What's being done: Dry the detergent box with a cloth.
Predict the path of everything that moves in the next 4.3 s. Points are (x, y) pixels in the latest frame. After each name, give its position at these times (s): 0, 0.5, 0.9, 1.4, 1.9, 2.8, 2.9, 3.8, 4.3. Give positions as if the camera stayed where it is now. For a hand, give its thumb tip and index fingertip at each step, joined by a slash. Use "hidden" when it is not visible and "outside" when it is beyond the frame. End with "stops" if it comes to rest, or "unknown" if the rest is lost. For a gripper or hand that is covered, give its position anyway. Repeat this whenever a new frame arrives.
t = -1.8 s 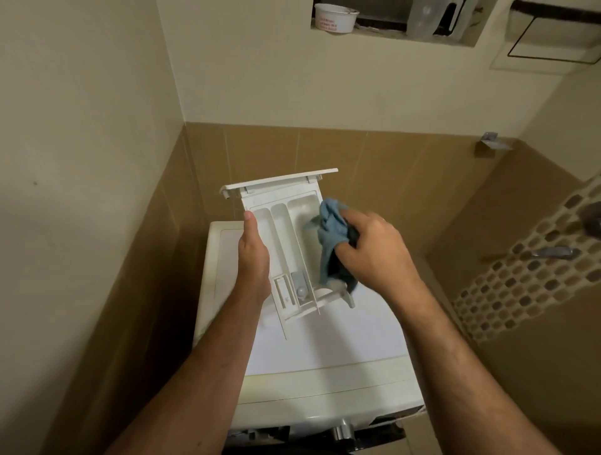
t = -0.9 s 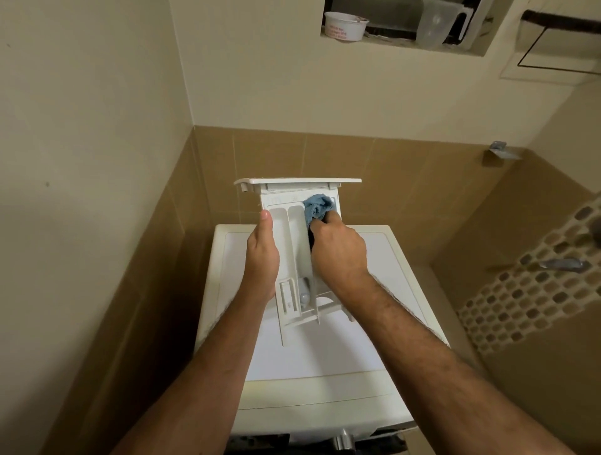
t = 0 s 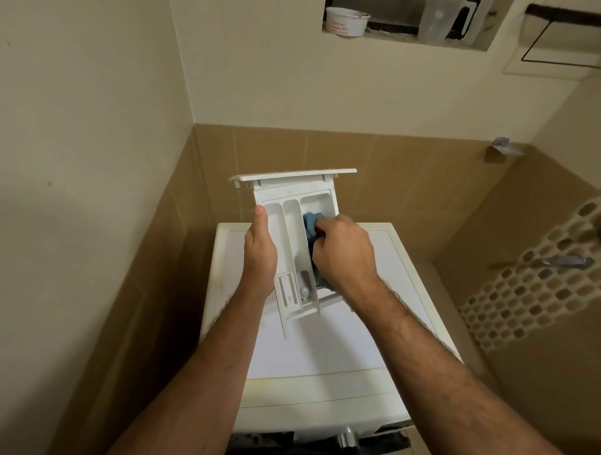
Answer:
white plastic detergent drawer: (298, 242) (298, 247) (293, 241) (303, 249) (296, 245) (290, 240) (288, 238) (285, 236) (279, 234)
blue cloth: (313, 230) (314, 235) (321, 251) (318, 242) (318, 271) (335, 259) (339, 268) (299, 270) (314, 264)
left hand: (258, 207)/(258, 211) (258, 212)/(257, 213) (253, 207)/(254, 207) (275, 216)/(293, 221) (260, 212)/(274, 210) (252, 212)/(264, 207) (248, 213)/(260, 208) (241, 210)/(249, 210) (242, 214)/(262, 211)
right hand: (328, 234)/(320, 231) (320, 255)/(311, 247) (344, 246)/(340, 252) (335, 261)/(326, 253) (329, 272)/(329, 274) (327, 264)/(334, 266) (330, 274)/(336, 275) (303, 279)/(298, 273) (317, 272)/(316, 263)

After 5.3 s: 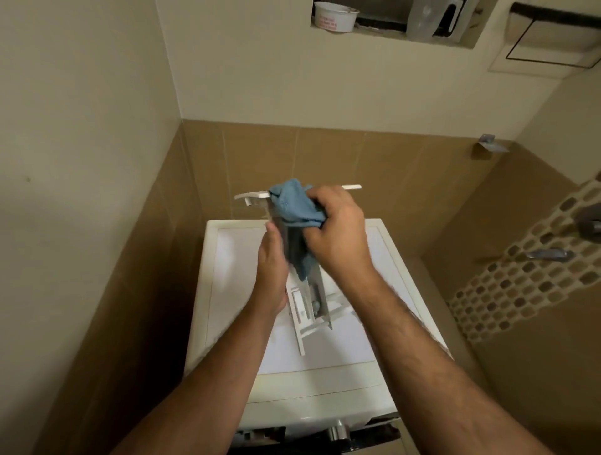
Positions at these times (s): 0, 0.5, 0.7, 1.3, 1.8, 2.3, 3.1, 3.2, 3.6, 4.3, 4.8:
white plastic detergent drawer: (308, 281) (304, 249) (301, 243) (301, 255) (309, 233) (322, 251) (330, 258) (325, 261) (325, 260) (314, 261) (325, 279)
blue cloth: (297, 214) (313, 219) (355, 214) (314, 219) (330, 218) (357, 211) (374, 200) (384, 190) (356, 193) (342, 202) (290, 223)
left hand: (275, 216)/(292, 218) (291, 226)/(289, 215) (295, 230)/(286, 219) (306, 236)/(291, 219) (320, 236)/(324, 210) (296, 222)/(289, 226) (322, 230)/(311, 239) (324, 230)/(310, 241) (328, 229)/(306, 241) (318, 227)/(289, 235) (317, 246)/(306, 246)
right hand: (311, 217)/(303, 205) (327, 220)/(318, 202) (373, 216)/(361, 194) (326, 217)/(315, 195) (320, 232)/(318, 213) (344, 220)/(346, 217) (385, 203)/(387, 192) (393, 196)/(394, 179) (360, 203)/(359, 188) (355, 211)/(347, 196) (316, 216)/(302, 203)

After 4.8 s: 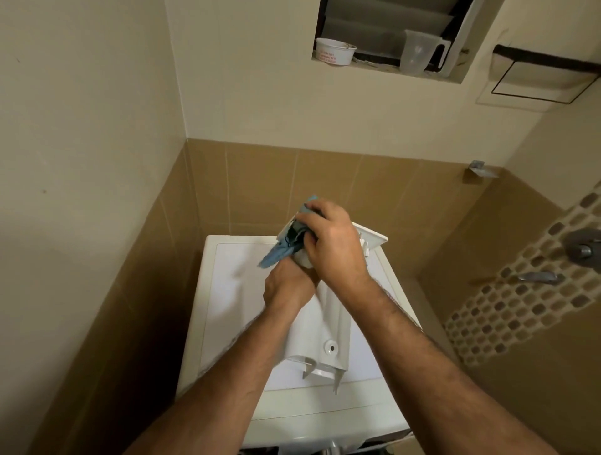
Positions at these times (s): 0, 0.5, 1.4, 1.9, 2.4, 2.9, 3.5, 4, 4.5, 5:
white plastic detergent drawer: (321, 296) (314, 295) (320, 305) (315, 294) (316, 297) (309, 282) (324, 273) (323, 266) (316, 262) (309, 259)
blue cloth: (289, 240) (297, 236) (291, 251) (306, 240) (307, 240) (345, 237) (363, 224) (365, 227) (353, 223) (331, 255)
left hand: (314, 263)/(304, 262) (314, 264)/(288, 248) (320, 284)/(302, 273) (324, 263)/(298, 253) (318, 263)/(314, 258) (305, 255)/(303, 261) (313, 246)/(316, 249) (305, 242)/(318, 250) (298, 240)/(305, 243) (298, 242)/(294, 242)
right hand: (314, 233)/(302, 222) (313, 243)/(302, 235) (303, 252)/(294, 252) (334, 252)/(316, 244) (317, 247)/(324, 224) (363, 236)/(363, 231) (380, 223)/(382, 230) (367, 234)/(371, 235) (358, 222)/(361, 204) (332, 220)/(334, 215)

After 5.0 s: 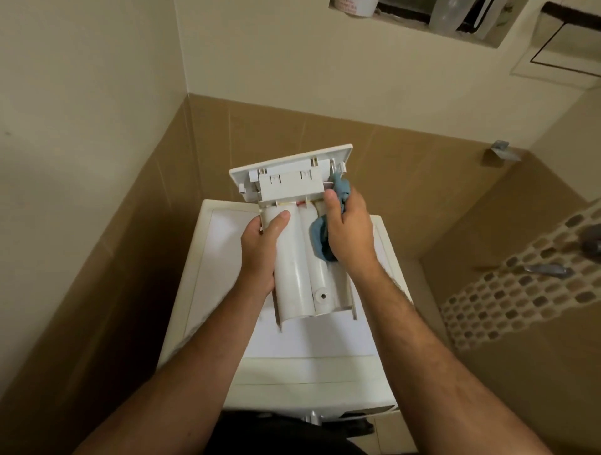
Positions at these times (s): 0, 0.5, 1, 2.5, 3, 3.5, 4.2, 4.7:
white plastic detergent drawer: (300, 233) (286, 241) (280, 236) (301, 232) (332, 241) (299, 234) (298, 230) (286, 234)
blue cloth: (324, 230) (307, 242) (309, 245) (364, 287) (347, 222) (321, 245) (314, 245) (308, 261)
left hand: (289, 213)/(286, 213) (275, 222)/(271, 222) (266, 220)/(258, 218) (286, 218)/(276, 225) (299, 222)/(315, 221) (261, 220)/(280, 219) (257, 210)/(278, 212) (245, 217)/(265, 220)
right hand: (329, 191)/(332, 186) (317, 236)/(324, 217) (316, 237)/(312, 239) (367, 280)/(366, 284) (357, 216)/(357, 213) (335, 250)/(325, 235) (324, 244)/(324, 223) (319, 266)/(313, 250)

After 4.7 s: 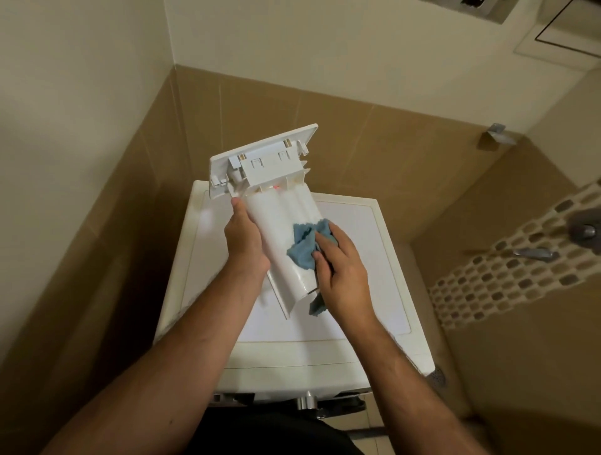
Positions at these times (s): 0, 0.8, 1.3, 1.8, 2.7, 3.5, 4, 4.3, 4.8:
white plastic detergent drawer: (285, 216) (281, 209) (297, 208) (306, 216) (308, 216) (308, 207) (298, 221) (282, 219) (287, 214)
blue cloth: (308, 244) (373, 223) (295, 224) (322, 226) (312, 221) (304, 224) (300, 283) (312, 309) (297, 243)
left hand: (241, 197)/(263, 201) (241, 194)/(264, 193) (255, 190)/(287, 196) (271, 193)/(292, 199) (267, 190)/(312, 196) (272, 185)/(314, 204) (270, 190)/(286, 205) (247, 191)/(260, 202) (250, 192)/(280, 200)
right hand: (319, 250)/(312, 233) (377, 221)/(383, 196) (293, 239)/(296, 213) (335, 230)/(340, 206) (305, 237)/(307, 211) (297, 267)/(288, 221) (304, 317)/(284, 296) (320, 324)/(303, 308) (290, 268)/(292, 231)

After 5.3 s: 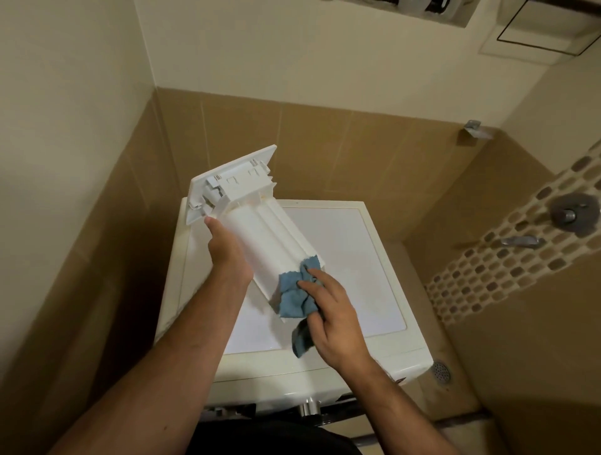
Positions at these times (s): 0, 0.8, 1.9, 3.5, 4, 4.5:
white plastic detergent drawer: (258, 227) (281, 240) (282, 239) (280, 254) (279, 250) (282, 241)
blue cloth: (298, 291) (301, 269) (311, 273) (272, 220) (283, 220) (297, 213)
left hand: (214, 217)/(230, 223) (226, 217)/(256, 216) (225, 209)/(249, 217) (275, 235)/(286, 233) (261, 224)/(268, 233) (252, 211)/(259, 231)
right hand: (315, 304)/(300, 280) (307, 290)/(300, 261) (323, 288)/(314, 270) (279, 230)/(264, 206) (294, 221)/(287, 219) (310, 212)/(310, 227)

